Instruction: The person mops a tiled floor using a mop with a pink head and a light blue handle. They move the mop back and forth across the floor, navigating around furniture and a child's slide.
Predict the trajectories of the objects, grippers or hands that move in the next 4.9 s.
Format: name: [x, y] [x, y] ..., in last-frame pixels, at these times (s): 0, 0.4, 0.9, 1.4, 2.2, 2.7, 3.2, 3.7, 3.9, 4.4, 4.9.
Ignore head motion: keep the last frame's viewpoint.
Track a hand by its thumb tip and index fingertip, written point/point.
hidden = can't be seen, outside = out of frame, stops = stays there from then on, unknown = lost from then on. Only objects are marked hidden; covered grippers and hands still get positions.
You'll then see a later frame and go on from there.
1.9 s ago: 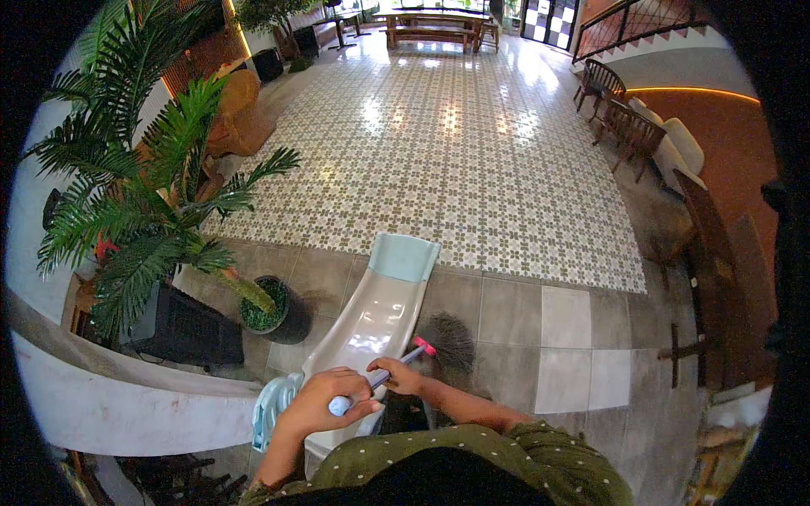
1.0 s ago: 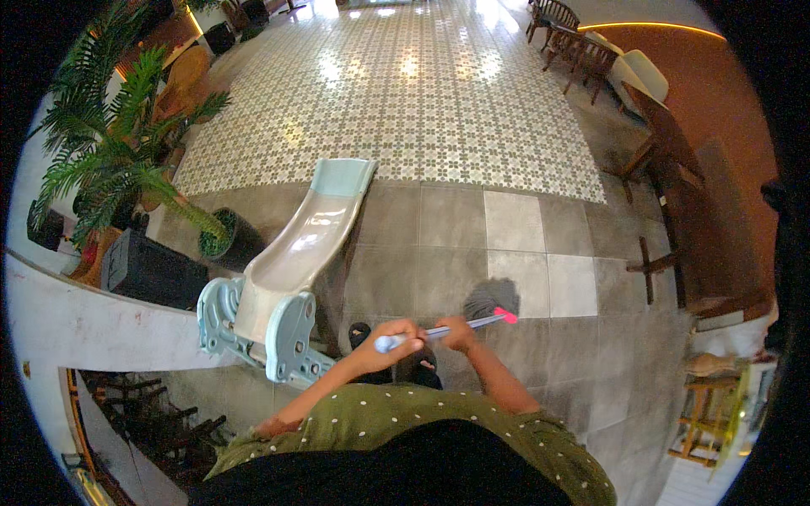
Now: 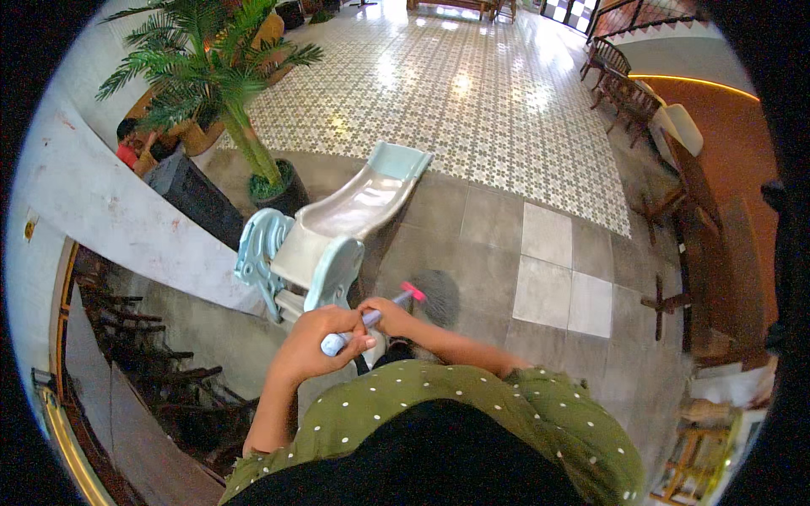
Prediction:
mop with pink head and light blue handle: [392, 304] [433, 360] [494, 419] [394, 433] [366, 475] [472, 489] [435, 484] [372, 478] [398, 487] [471, 496] [425, 481]
left hand: [371, 339]/[356, 336] [407, 423]/[391, 421] [463, 453]/[455, 447] [317, 466]/[315, 461] outside outside outside outside outside outside outside
right hand: [372, 320]/[366, 312] [392, 378]/[395, 371] [464, 411]/[469, 407] [368, 423]/[375, 415] [356, 462]/[362, 453] [441, 466]/[449, 461] [393, 457]/[401, 450] [342, 461]/[346, 455] [365, 474]/[369, 464] [436, 470]/[444, 466] [398, 453]/[402, 450]

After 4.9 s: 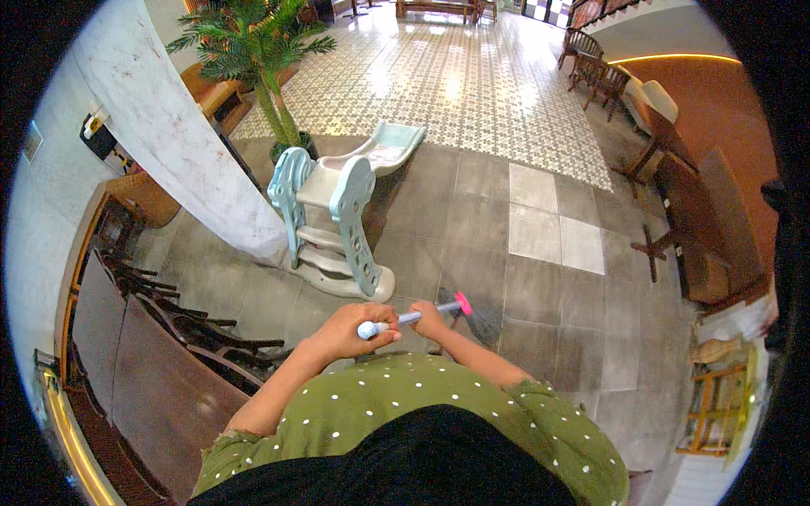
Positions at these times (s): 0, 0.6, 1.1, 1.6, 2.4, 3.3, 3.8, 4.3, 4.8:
mop with pink head and light blue handle: [437, 310] [423, 299] [404, 285] [412, 265] [397, 256] [374, 256] [372, 254] [375, 174] [398, 166]
left hand: [397, 338]/[391, 328] [388, 342]/[383, 333] [357, 316]/[354, 308] [377, 279]/[369, 278] [367, 259]/[356, 259] [328, 266]/[316, 262] [317, 257]/[309, 251] [326, 206]/[318, 199] [394, 175]/[384, 175]
right hand: [409, 321]/[413, 317] [402, 323]/[404, 318] [388, 313]/[390, 307] [391, 292]/[398, 289] [384, 284]/[390, 282] [361, 282]/[371, 280] [364, 276]/[369, 272] [366, 195]/[377, 200] [385, 205]/[391, 199]

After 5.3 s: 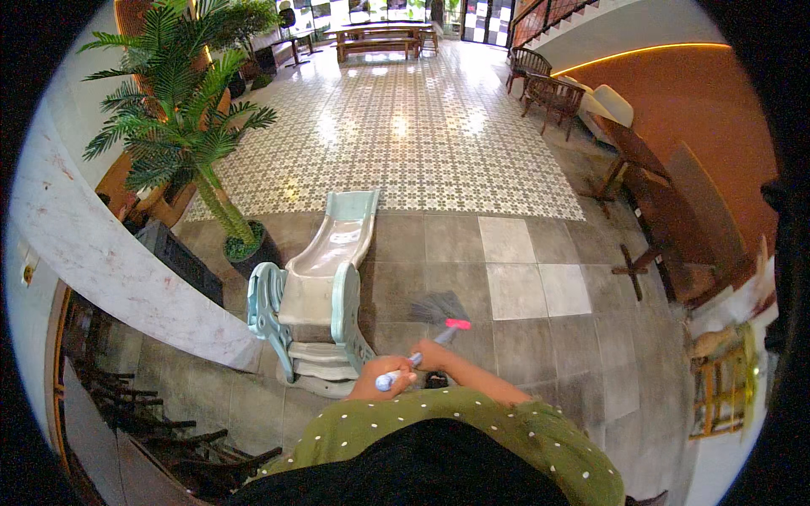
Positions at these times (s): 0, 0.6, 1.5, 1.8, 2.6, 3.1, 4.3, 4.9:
mop with pink head and light blue handle: [434, 343] [476, 405] [412, 373] [489, 401] [434, 390] [400, 379] [494, 407] [411, 387]
left hand: [414, 377]/[407, 377] [419, 432]/[424, 422] [368, 418]/[366, 420] [444, 424]/[442, 425] [386, 422]/[382, 420] [383, 427]/[373, 425] [456, 449]/[455, 442] [393, 444]/[384, 438]
right hand: [412, 369]/[418, 363] [449, 399]/[461, 388] [374, 395]/[379, 387] [444, 407]/[450, 401] [394, 385]/[403, 384] [374, 395]/[375, 389] [450, 403]/[456, 397] [381, 403]/[385, 396]

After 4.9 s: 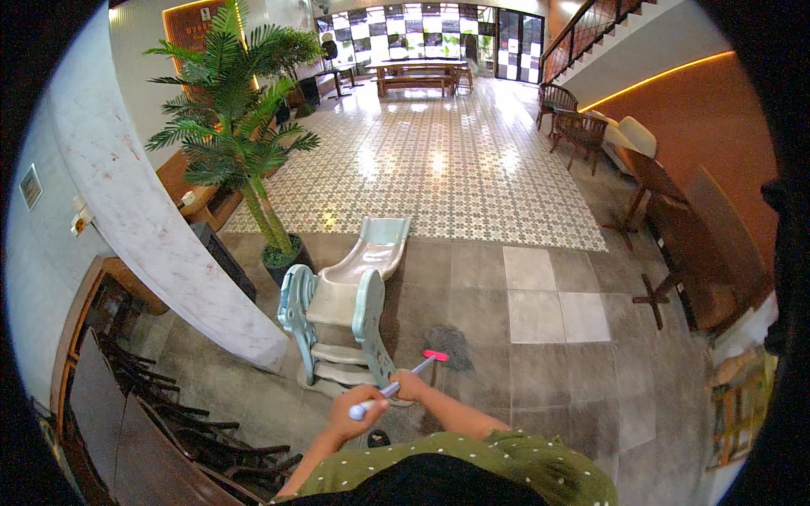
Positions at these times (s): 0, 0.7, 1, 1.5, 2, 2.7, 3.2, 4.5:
mop with pink head and light blue handle: [415, 372] [535, 433] [525, 433] [421, 391] [449, 416] [495, 447] [408, 421] [525, 452]
left hand: [387, 405]/[379, 401] [484, 440]/[491, 436] [472, 439]/[478, 433] [368, 424]/[364, 414] [394, 422]/[386, 422] [434, 456]/[442, 449] [353, 456]/[355, 443] [479, 465]/[478, 462]
right hand: [388, 394]/[393, 389] [499, 441]/[505, 433] [491, 436]/[494, 428] [393, 408]/[386, 397] [414, 428]/[415, 419] [463, 446]/[467, 439] [390, 426]/[389, 419] [487, 454]/[490, 450]

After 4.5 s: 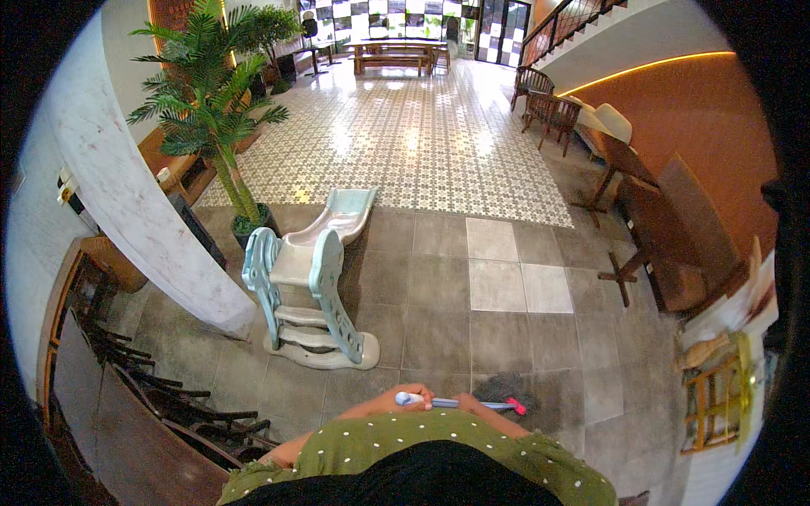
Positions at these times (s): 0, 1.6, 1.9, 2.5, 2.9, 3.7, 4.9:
mop with pink head and light blue handle: [480, 405] [433, 405] [483, 428] [404, 397] [381, 379] [537, 454] [472, 356]
left hand: [428, 407]/[428, 405] [384, 425]/[372, 420] [435, 435]/[433, 432] [340, 405]/[337, 396] [346, 417]/[336, 412] [511, 440]/[507, 436] [423, 320]/[418, 310]
right hand: [446, 411]/[449, 408] [405, 420]/[407, 411] [453, 428]/[455, 423] [375, 397]/[381, 394] [357, 397]/[362, 391] [496, 448]/[502, 446] [421, 339]/[430, 340]

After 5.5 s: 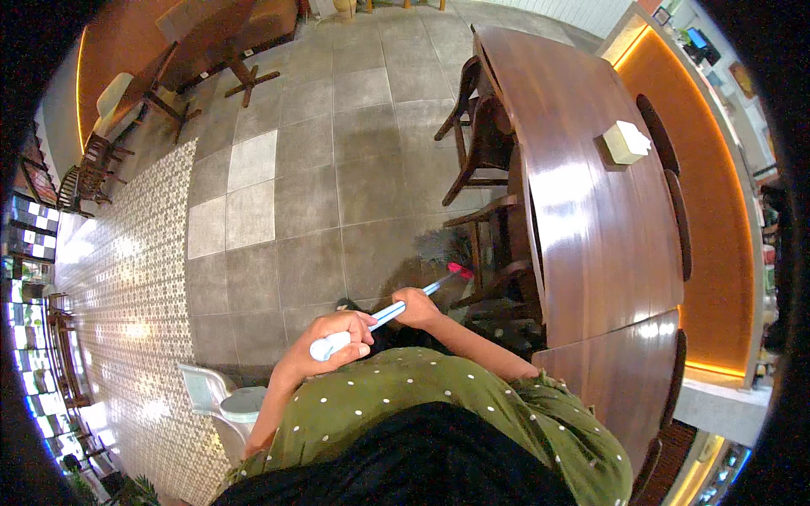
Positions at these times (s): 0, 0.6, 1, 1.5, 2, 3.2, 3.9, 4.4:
mop with pink head and light blue handle: [427, 291] [294, 274] [243, 275] [323, 297] [407, 330] [319, 300] [261, 296] [235, 301]
left hand: [368, 353]/[354, 348] [236, 335]/[226, 339] [216, 335]/[209, 341] [314, 373]/[294, 372] [335, 387]/[324, 383] [242, 332]/[241, 338] [183, 327]/[177, 334] [193, 356]/[182, 360]
right hand: [393, 313]/[396, 308] [284, 299]/[292, 297] [248, 316]/[248, 309] [323, 333]/[324, 323] [394, 337]/[393, 329] [326, 323]/[331, 316] [273, 305]/[276, 301] [270, 317]/[267, 309]

